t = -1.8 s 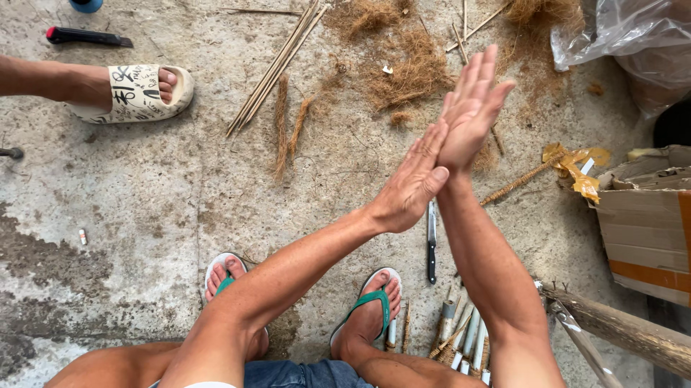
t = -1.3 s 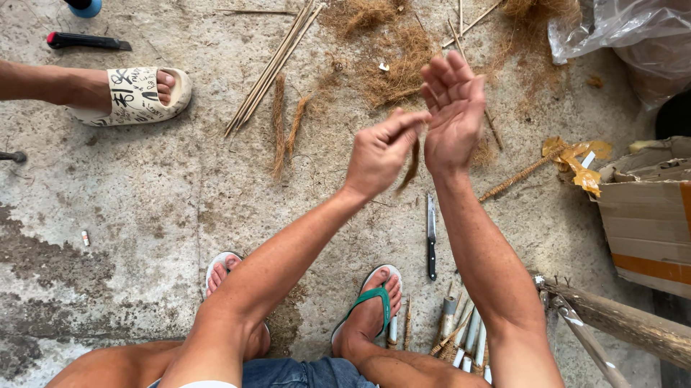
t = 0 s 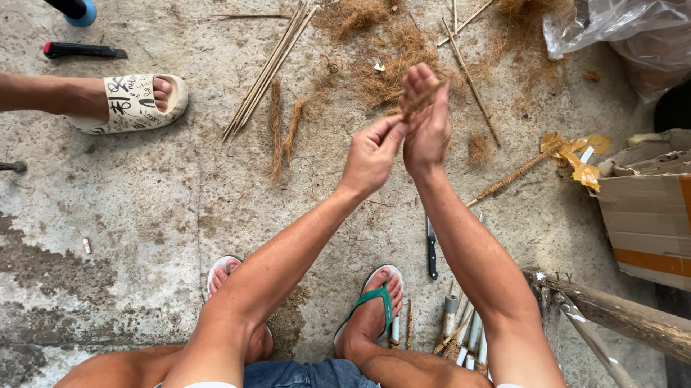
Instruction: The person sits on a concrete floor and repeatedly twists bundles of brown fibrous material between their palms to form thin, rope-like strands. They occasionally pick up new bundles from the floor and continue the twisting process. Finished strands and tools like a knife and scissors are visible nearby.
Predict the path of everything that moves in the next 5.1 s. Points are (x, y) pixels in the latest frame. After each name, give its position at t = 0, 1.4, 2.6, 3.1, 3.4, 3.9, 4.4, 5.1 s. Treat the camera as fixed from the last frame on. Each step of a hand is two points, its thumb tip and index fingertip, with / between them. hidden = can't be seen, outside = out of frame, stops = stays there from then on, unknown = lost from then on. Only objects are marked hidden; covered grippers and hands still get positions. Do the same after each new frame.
long twisted brown fiber strand: (416, 103) (376, 92) (372, 113) (358, 108) (379, 127) (387, 129) (388, 131) (421, 144)
left hand: (401, 131)/(412, 122) (378, 117)/(381, 107) (386, 144)/(388, 135) (347, 126)/(350, 111) (366, 139)/(379, 129) (388, 158)/(396, 157) (365, 145)/(365, 134) (416, 175)/(414, 155)
right hand: (451, 90)/(423, 68) (391, 121)/(383, 106) (418, 114)/(389, 113) (366, 147)/(360, 131) (390, 139)/(368, 147) (417, 128)/(388, 125) (391, 137)/(383, 131) (462, 120)/(444, 103)

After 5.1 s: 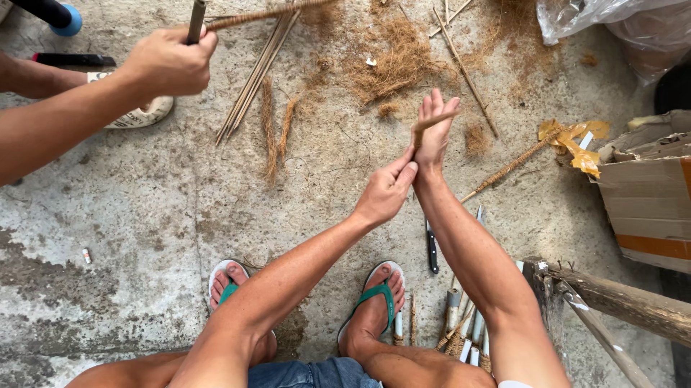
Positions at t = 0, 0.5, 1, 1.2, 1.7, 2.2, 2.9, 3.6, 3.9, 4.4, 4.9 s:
long twisted brown fiber strand: (418, 135) (374, 132) (303, 128) (286, 124) (287, 139) stops
slender brown fiber bundle: (440, 132) (440, 132) (440, 132) (440, 132) (439, 136) (390, 138) (360, 152) (357, 140) (362, 146) (365, 143) (370, 145)
fluffy brown fiber tuft: (475, 139) (475, 139) (475, 139) (475, 139) (475, 139) (475, 139) (470, 138) (392, 155) (371, 155) hidden hidden
left hand: (414, 167)/(412, 146) (372, 143)/(377, 141) (304, 123)/(307, 118) (284, 124)/(273, 113) (333, 144)/(326, 128) (381, 135)/(372, 124) (361, 150)/(365, 141) (344, 122)/(347, 105) (359, 132)/(356, 121) (367, 151)/(362, 117) (370, 150)/(377, 128)
right hand: (460, 108)/(442, 90) (390, 117)/(375, 124) (382, 139)/(376, 134) (380, 145)/(374, 141) (434, 138)/(449, 132) (395, 143)/(398, 129) (466, 150)/(469, 146) (392, 170)/(393, 152) (372, 179)/(369, 161) (366, 170)/(375, 147) (368, 164)/(375, 142)

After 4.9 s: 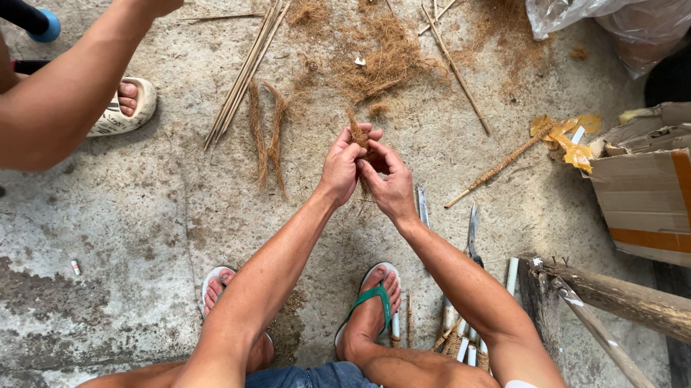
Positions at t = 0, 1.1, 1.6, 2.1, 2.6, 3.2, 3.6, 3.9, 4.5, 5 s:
slender brown fiber bundle: (360, 145) (369, 147) (370, 164) (371, 172) (424, 145) (392, 137) (406, 148) (416, 156) (383, 134) (354, 151)
left hand: (361, 149)/(368, 126) (371, 141)/(373, 134) (328, 127)/(324, 105) (354, 133)/(342, 104) (417, 172)/(416, 140) (385, 146)/(388, 130) (360, 127)/(350, 90) (413, 167)/(417, 129) (384, 121)/(391, 105) (337, 111)/(328, 81)
right hand: (360, 164)/(366, 141) (375, 151)/(400, 114) (371, 160)/(362, 146) (388, 154)/(358, 132) (464, 109)/(447, 84) (393, 126)/(388, 111) (387, 157)/(374, 121) (459, 105)/(450, 71) (392, 130)/(383, 111) (356, 166)/(349, 134)

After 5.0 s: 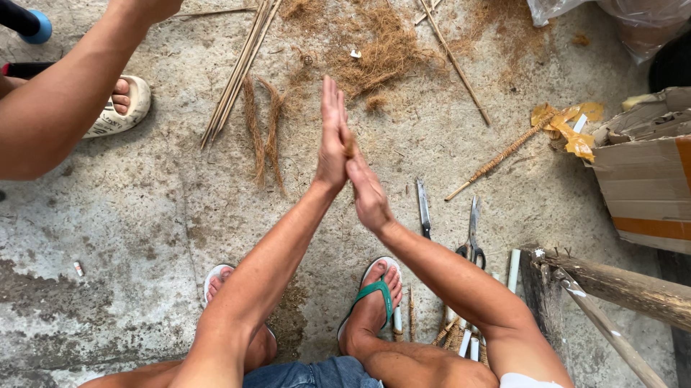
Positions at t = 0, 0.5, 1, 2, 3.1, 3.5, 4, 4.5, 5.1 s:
slender brown fiber bundle: (350, 149) (415, 136) (389, 111) (397, 123) (416, 137) (377, 123) (388, 141) (390, 158) (362, 128)
left hand: (332, 108)/(323, 77) (406, 173)/(407, 151) (380, 133)/(378, 128) (397, 150)/(400, 139) (410, 153)/(418, 131) (365, 123)/(372, 102) (402, 158)/(403, 115) (396, 137)/(404, 129) (340, 109)/(340, 82)
right hand: (352, 164)/(345, 131) (468, 95)/(446, 72) (380, 125)/(369, 111) (438, 106)/(406, 91) (462, 97)/(437, 67) (384, 117)/(376, 103) (446, 107)/(438, 66) (446, 97)/(421, 62) (361, 136)/(352, 122)

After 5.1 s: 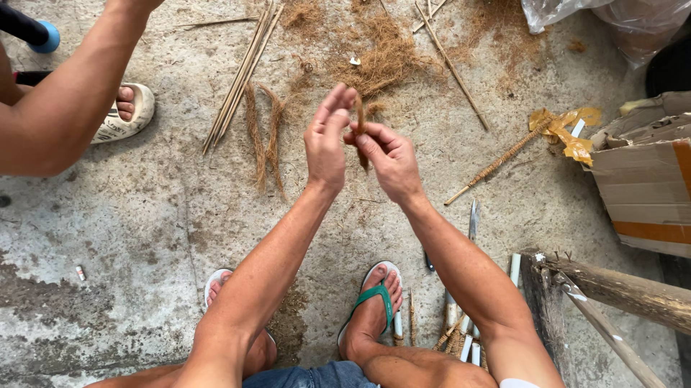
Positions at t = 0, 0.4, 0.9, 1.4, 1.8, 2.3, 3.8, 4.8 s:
slender brown fiber bundle: (362, 131) (383, 146) (385, 126) (333, 135) (405, 134) (389, 129) (346, 148) (377, 142)
left hand: (339, 113)/(340, 88) (364, 139)/(370, 99) (385, 134)/(391, 122) (320, 106)/(328, 80) (402, 161)/(402, 143) (374, 149)/(369, 127) (337, 125)/(340, 100) (352, 138)/(353, 118)
right hand: (361, 139)/(352, 126) (402, 127)/(392, 95) (424, 107)/(397, 87) (347, 160)/(338, 131) (432, 122)/(419, 100) (394, 118)/(387, 104) (365, 157)/(355, 128) (380, 133)/(371, 125)

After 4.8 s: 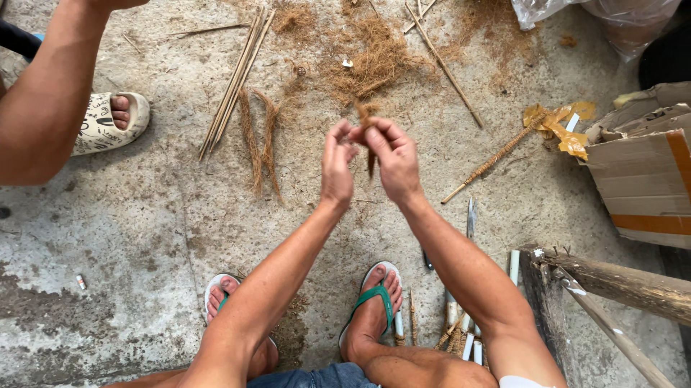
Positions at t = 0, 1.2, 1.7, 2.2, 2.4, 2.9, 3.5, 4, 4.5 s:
slender brown fiber bundle: (369, 142) (268, 132) (268, 147) stops
small brown fiber clump: (368, 109) (368, 109) (368, 109) (378, 103) (396, 86) (396, 87) (356, 142) (336, 161) (335, 159)
left hand: (345, 139)/(345, 120) (282, 136)/(254, 120) (364, 190)/(355, 158) (365, 184)/(358, 155) (371, 180)/(361, 153) (370, 177)/(359, 150) (338, 140)/(345, 138) (324, 142)/(330, 145) (329, 155)/(330, 144)
right hand: (371, 133)/(361, 126) (361, 149)/(357, 146) (387, 121)/(389, 114) (369, 122)/(362, 120) (384, 102)/(381, 96) (387, 105)/(390, 97) (358, 157)/(356, 148) (365, 112)/(376, 90) (383, 118)/(382, 118)

